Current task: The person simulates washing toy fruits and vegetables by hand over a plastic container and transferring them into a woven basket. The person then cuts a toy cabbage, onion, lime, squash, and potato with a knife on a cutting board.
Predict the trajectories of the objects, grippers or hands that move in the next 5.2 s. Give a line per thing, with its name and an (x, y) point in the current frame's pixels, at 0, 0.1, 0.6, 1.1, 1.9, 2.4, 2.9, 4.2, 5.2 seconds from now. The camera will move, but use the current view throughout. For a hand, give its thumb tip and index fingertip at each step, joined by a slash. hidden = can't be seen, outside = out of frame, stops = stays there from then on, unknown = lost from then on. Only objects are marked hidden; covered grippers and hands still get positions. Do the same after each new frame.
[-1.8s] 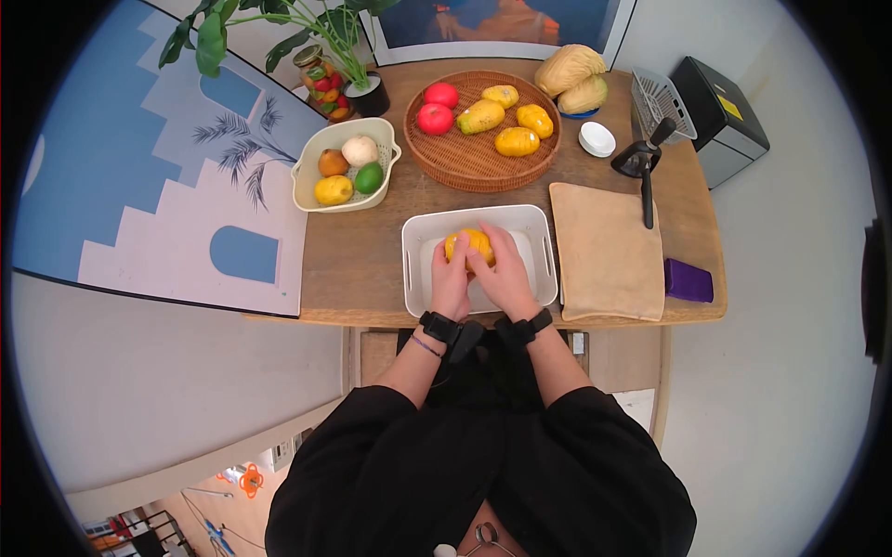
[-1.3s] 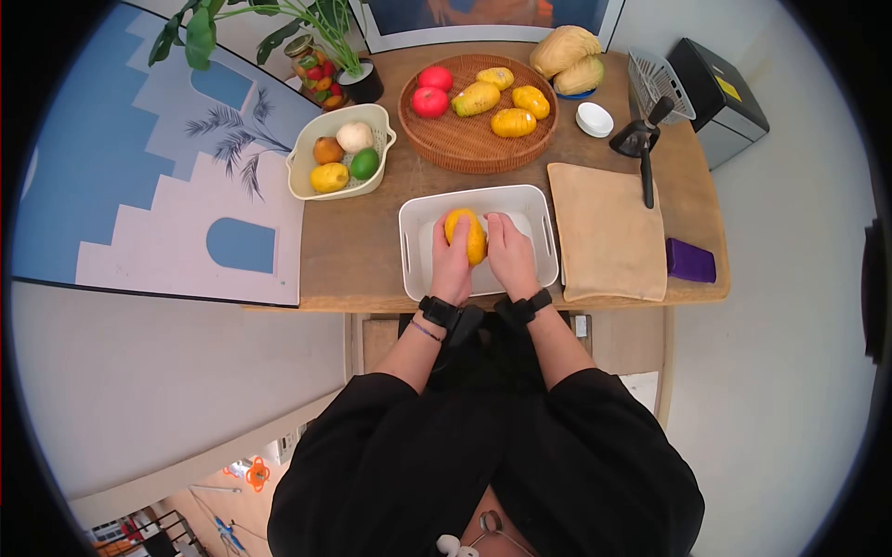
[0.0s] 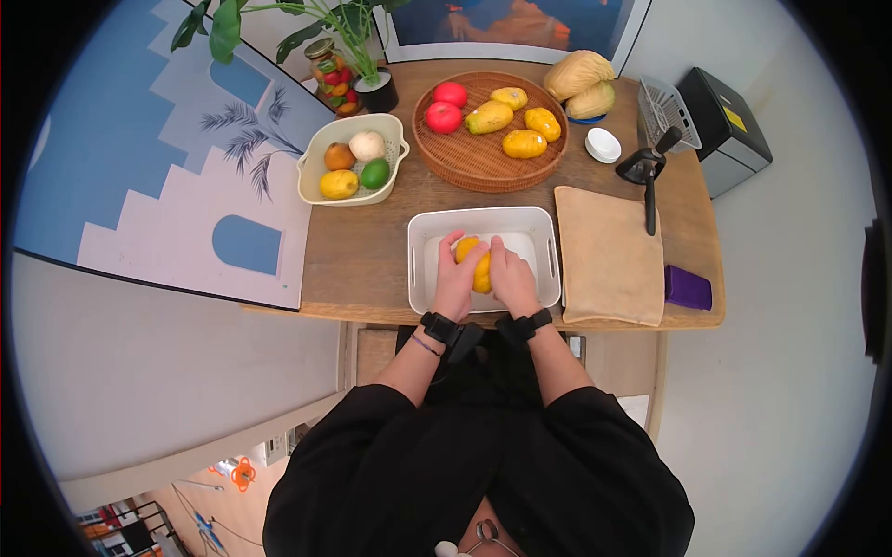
golden yellow toy potato: (474, 263) (475, 261) (477, 253) (474, 255) (463, 178) (479, 90) (496, 80) stops
yellow toy potato with dark spot: (339, 184) (339, 184) (339, 184) (339, 184) (339, 184) (339, 184) (339, 184) (480, 263) (467, 260)
left hand: (472, 239)/(467, 234) (475, 239)/(471, 235) (453, 236)/(461, 230) (458, 238)/(462, 227) (471, 198)/(446, 156) (475, 116)/(460, 85) (344, 155)/(338, 147) (491, 260)/(485, 242) (459, 240)/(464, 238)
right hand: (495, 242)/(487, 259) (498, 241)/(487, 258) (482, 247)/(485, 235) (472, 253)/(483, 230) (499, 237)/(491, 234) (491, 243)/(488, 236) (479, 252)/(480, 239) (506, 241)/(500, 229) (482, 246)/(477, 245)

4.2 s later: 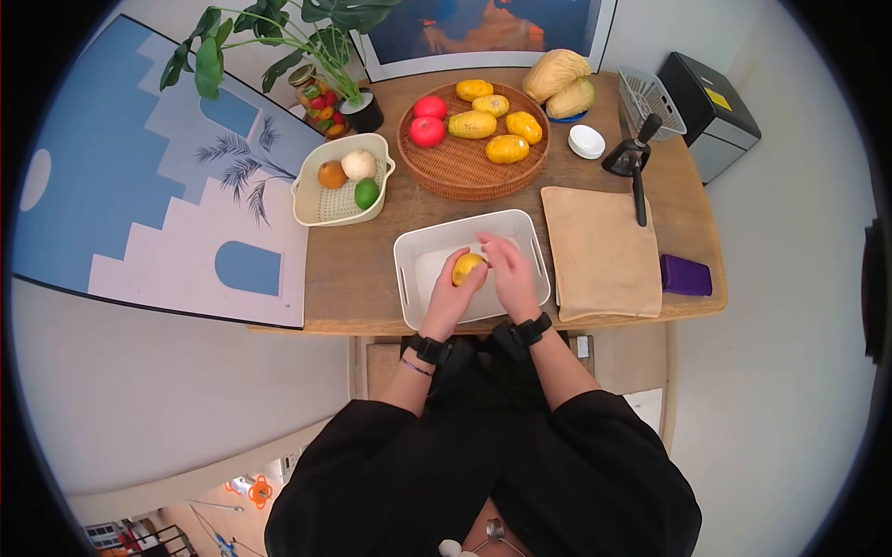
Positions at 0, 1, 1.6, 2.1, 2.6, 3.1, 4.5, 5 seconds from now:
left hand: (479, 266)/(473, 249) (447, 249)/(453, 247) (450, 248)/(457, 244) (430, 248)/(442, 244) (430, 250)/(442, 245) (436, 251)/(440, 246) (447, 249)/(451, 244) (437, 248)/(446, 242)
right hand: (491, 245)/(485, 235) (468, 252)/(466, 252) (464, 255)/(464, 255) (452, 271)/(454, 242) (463, 255)/(464, 244) (472, 251)/(465, 252) (461, 258)/(462, 251) (459, 261)/(468, 239)

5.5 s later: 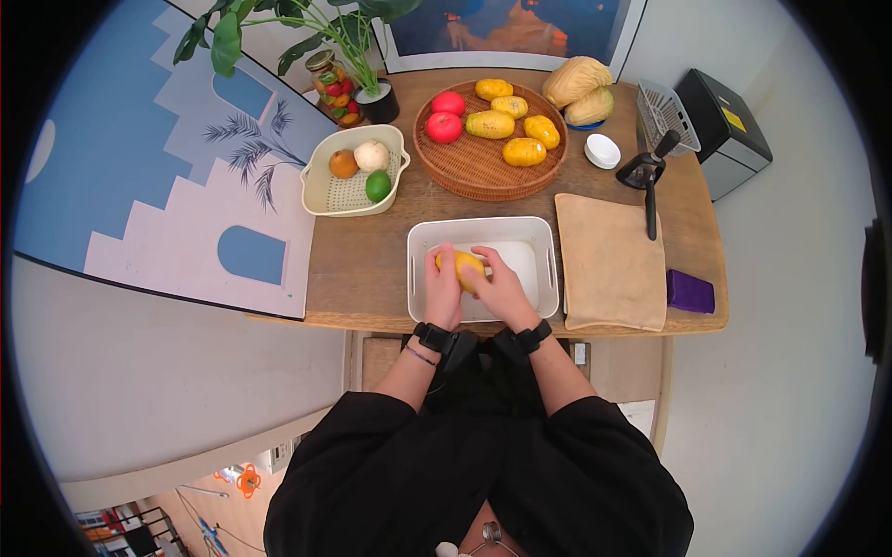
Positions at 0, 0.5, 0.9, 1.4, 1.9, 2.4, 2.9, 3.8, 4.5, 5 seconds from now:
yellow toy potato with dark spot: (463, 269) (464, 261) (469, 268) (474, 264) (467, 262) (463, 145) (450, 148) stops
green toy lime: (378, 185) (378, 185) (378, 185) (378, 185) (378, 185) (378, 185) (378, 185) (449, 227) (476, 269) (473, 267)
left hand: (446, 247)/(451, 245) (450, 247)/(455, 240) (473, 255)/(468, 239) (452, 249)/(460, 240) (490, 267)/(455, 229) (461, 167)/(475, 146) (429, 153)/(427, 147) (469, 238)/(443, 211) (470, 249)/(474, 244) (470, 248)/(477, 244)
right hand: (479, 257)/(473, 254) (487, 251)/(481, 249) (487, 251)/(475, 265) (475, 260)/(482, 238) (504, 245)/(488, 248) (487, 255)/(486, 249) (477, 266)/(480, 254) (486, 255)/(478, 256) stops

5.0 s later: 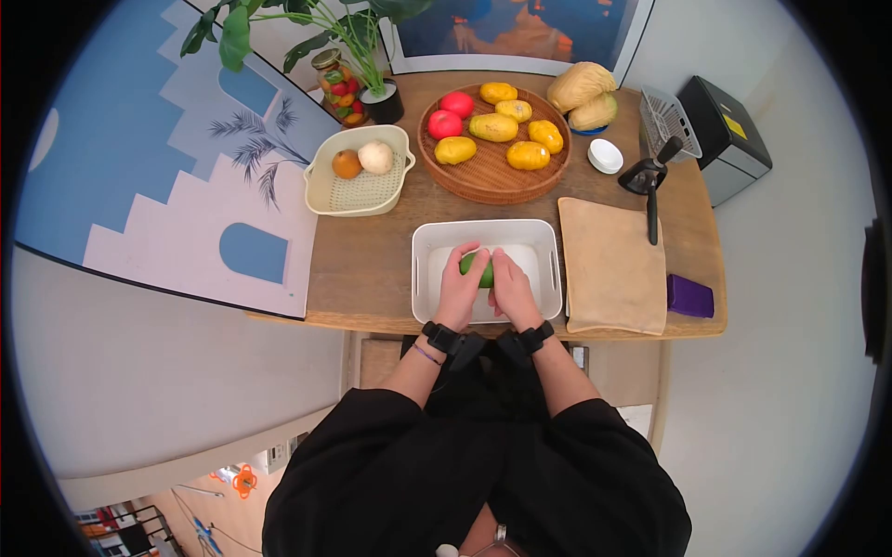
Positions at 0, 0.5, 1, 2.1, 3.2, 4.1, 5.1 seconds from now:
right hand: (491, 255)/(485, 265) (494, 253)/(487, 257) (495, 252)/(488, 254) (498, 251)/(488, 266) (505, 246)/(486, 268) (504, 248)/(488, 257) (517, 245)/(491, 267)

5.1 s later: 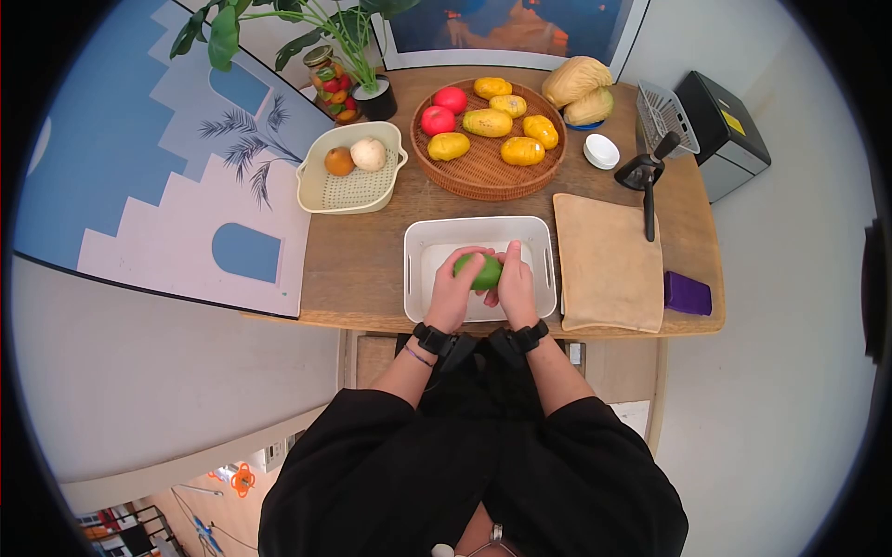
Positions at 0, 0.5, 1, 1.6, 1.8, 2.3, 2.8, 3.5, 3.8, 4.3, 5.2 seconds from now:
green toy lime: (478, 270) (478, 277) (479, 261) (468, 172) (515, 172) stops
brown round toy fruit: (339, 162) (339, 162) (339, 162) (339, 162) (339, 162) (339, 162) (344, 159) (349, 160) (355, 153) (371, 182) (477, 265)
white toy onion: (368, 153) (368, 153) (368, 153) (368, 153) (368, 153) (368, 153) (368, 153) (368, 153) (368, 153) (333, 180) (373, 173)
left hand: (478, 255)/(488, 251) (470, 251)/(479, 246) (462, 249)/(476, 248) (465, 187)/(472, 171) (468, 190)/(462, 169) (378, 181)/(375, 173) (344, 167)/(340, 144) (347, 156)/(347, 144) (347, 132)/(338, 127) (383, 191)/(367, 175) (466, 253)/(470, 248)
right hand: (510, 243)/(484, 265) (489, 248)/(476, 258) (478, 256)/(482, 243) (506, 244)/(489, 249) (501, 246)/(485, 253) (477, 258)/(471, 266) (476, 260)/(473, 266) (472, 262)/(470, 267) (472, 261)/(470, 266) (473, 263)/(471, 267) (484, 255)/(490, 240)

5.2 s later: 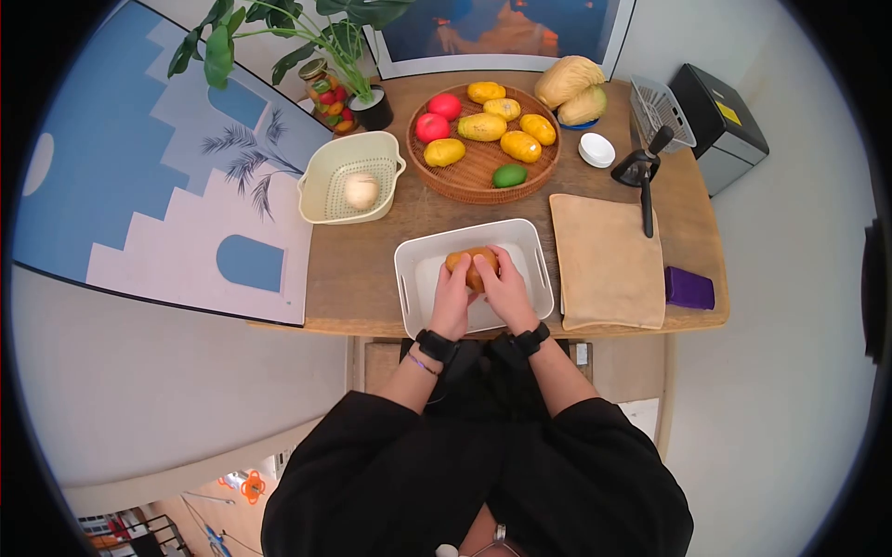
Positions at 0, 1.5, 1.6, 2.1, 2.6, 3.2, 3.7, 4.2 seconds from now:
left hand: (462, 256)/(468, 252) (462, 249)/(476, 250) (461, 249)/(475, 250) (438, 251)/(456, 250) (438, 246)/(458, 246) (442, 249)/(457, 243) (448, 247)/(466, 243) (432, 248)/(450, 238)
right hand: (480, 258)/(487, 242) (486, 250)/(488, 254) (491, 248)/(488, 256) (472, 260)/(475, 247) (476, 263)/(480, 246) (483, 254)/(477, 255) stops

